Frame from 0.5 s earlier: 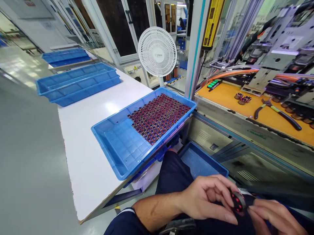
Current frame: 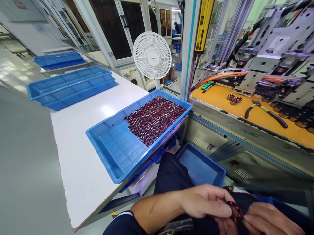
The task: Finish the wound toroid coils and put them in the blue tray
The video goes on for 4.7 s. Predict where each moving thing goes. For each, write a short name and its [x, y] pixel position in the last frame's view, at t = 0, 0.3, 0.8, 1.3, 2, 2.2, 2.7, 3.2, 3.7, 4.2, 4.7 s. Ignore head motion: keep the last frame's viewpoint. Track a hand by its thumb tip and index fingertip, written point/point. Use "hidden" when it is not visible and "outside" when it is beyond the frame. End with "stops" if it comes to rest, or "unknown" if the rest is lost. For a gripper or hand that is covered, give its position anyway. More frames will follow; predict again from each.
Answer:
red wire-wound toroid coil: [235, 211] [231, 196] [235, 210] [238, 190] [237, 189] [239, 190] [240, 193] [241, 191] [238, 188] [237, 191] [233, 189]
left hand: [229, 216]/[234, 216] [231, 211]/[231, 192] [218, 186]/[233, 211] [237, 208]/[234, 196] [240, 206]/[242, 191] [238, 204]/[241, 190] [231, 183]/[237, 181] [249, 211]/[247, 186] [235, 197]/[246, 187] [239, 200]/[239, 189] [233, 197]/[242, 192]

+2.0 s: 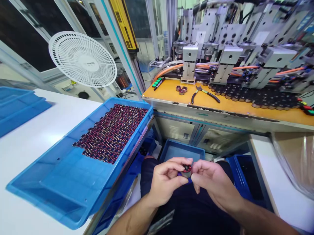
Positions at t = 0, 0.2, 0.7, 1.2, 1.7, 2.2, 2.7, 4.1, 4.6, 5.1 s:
red wire-wound toroid coil: [187, 170] [188, 171] [192, 172] [193, 170] [190, 169] [190, 171] [187, 171] [168, 164] [173, 161] [175, 162]
green and black wire cutters: [202, 93] [202, 93] [202, 93] [202, 93] [202, 93] [202, 93] [202, 93] [208, 107] [197, 187] [193, 182]
left hand: [190, 184]/[186, 171] [189, 183]/[186, 171] [182, 168]/[185, 164] [200, 183]/[194, 163] [190, 177]/[193, 164] [192, 178]/[191, 168] [189, 178]/[192, 171] [168, 171]/[170, 167] [174, 169]/[176, 164] [175, 170]/[177, 165]
right hand: [190, 176]/[191, 178] [193, 180]/[184, 175] [189, 180]/[188, 172] [196, 173]/[195, 170] [200, 178]/[198, 180] [214, 170]/[209, 175] [208, 175]/[199, 169] [212, 117]/[210, 104] [206, 220]/[198, 181] [204, 213]/[194, 175]

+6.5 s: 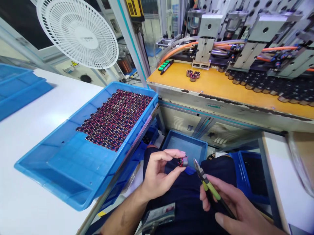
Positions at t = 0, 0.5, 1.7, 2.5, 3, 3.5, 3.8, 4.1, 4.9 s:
red wire-wound toroid coil: [183, 161] [183, 163] [178, 160] [71, 143] [73, 133] hidden hidden hidden hidden
red wire-wound toroid coil: [193, 78] [193, 78] [193, 78] [193, 78] [193, 78] [193, 78] [182, 82] [173, 99] [188, 166]
green and black wire cutters: [207, 184] [201, 183] [231, 93] [217, 82] [211, 77] [212, 78] [212, 78] [216, 74] [217, 79]
left hand: [182, 170]/[171, 161] [181, 171]/[173, 162] [176, 160]/[180, 154] [75, 138]/[72, 139] [82, 134]/[75, 128] [191, 84]/[186, 68] [189, 83]/[180, 67] [178, 106]/[164, 88] [188, 174]/[174, 145]
right hand: [216, 215]/[210, 179] [215, 217]/[208, 179] [227, 109]/[228, 93] unknown

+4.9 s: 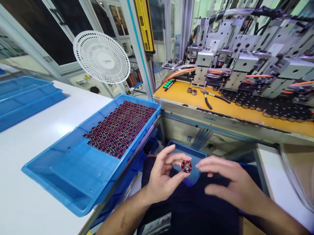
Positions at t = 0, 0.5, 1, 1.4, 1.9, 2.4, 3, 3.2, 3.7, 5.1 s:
red wire-wound toroid coil: [186, 166] [187, 167] [190, 173] [194, 175] [195, 176] [199, 185] [192, 179] [194, 181] [193, 185] [193, 184]
left hand: [187, 176]/[175, 147] [189, 177]/[176, 146] [190, 183]/[189, 165] [195, 188]/[198, 167] [196, 186]/[199, 170] [199, 195]/[203, 180] [194, 190]/[197, 174] [195, 193]/[198, 176] [196, 204]/[199, 176] [193, 200]/[198, 182]
right hand: [201, 191]/[197, 179] [199, 171]/[199, 180] [203, 178]/[203, 186] [200, 171]/[203, 179] [203, 174]/[210, 185] [195, 177]/[197, 177] [199, 173]/[203, 181] [198, 176]/[201, 186] [199, 182]/[204, 192] [206, 188]/[200, 185]

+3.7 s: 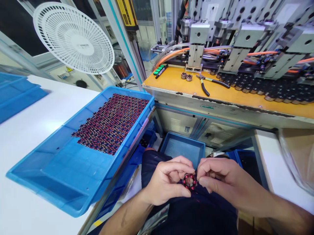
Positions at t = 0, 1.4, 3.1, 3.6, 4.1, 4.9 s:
red wire-wound toroid coil: [190, 181] [190, 181] [191, 182] [193, 178] [193, 188] [191, 173]
left hand: [194, 202]/[196, 172] [190, 199]/[196, 178] [190, 223]/[183, 190] [190, 190]/[194, 177] [174, 180]/[191, 176] [184, 188]/[181, 173]
right hand: [197, 178]/[202, 188] [204, 185]/[198, 182] unknown

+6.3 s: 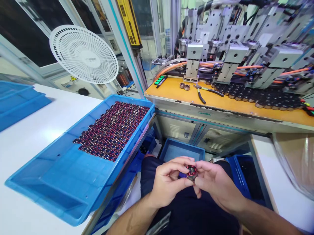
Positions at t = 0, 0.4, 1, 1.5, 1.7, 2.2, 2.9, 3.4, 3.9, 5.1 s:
red wire-wound toroid coil: [192, 172] [199, 167] [193, 169] [187, 170] [193, 175] [185, 171] [164, 160] [172, 158] [177, 159] [178, 161]
green and black wire cutters: [203, 91] [203, 91] [203, 91] [203, 91] [203, 91] [203, 91] [208, 99] [200, 180] [196, 181] [202, 179]
left hand: [194, 186]/[191, 174] [183, 162]/[181, 153] [193, 178]/[198, 164] [189, 177]/[192, 169] [193, 182]/[199, 174] [185, 180]/[192, 177] [165, 167]/[168, 163] [173, 166]/[176, 162] [177, 168]/[182, 164] [177, 170]/[169, 160]
right hand: [194, 182]/[190, 178] [202, 166]/[203, 163] [202, 178]/[198, 174] [223, 165]/[223, 168] [223, 186]/[209, 175] [199, 135]/[203, 140] [206, 108]/[211, 101] [203, 194]/[197, 174] [205, 204]/[195, 174] [210, 198]/[201, 172]

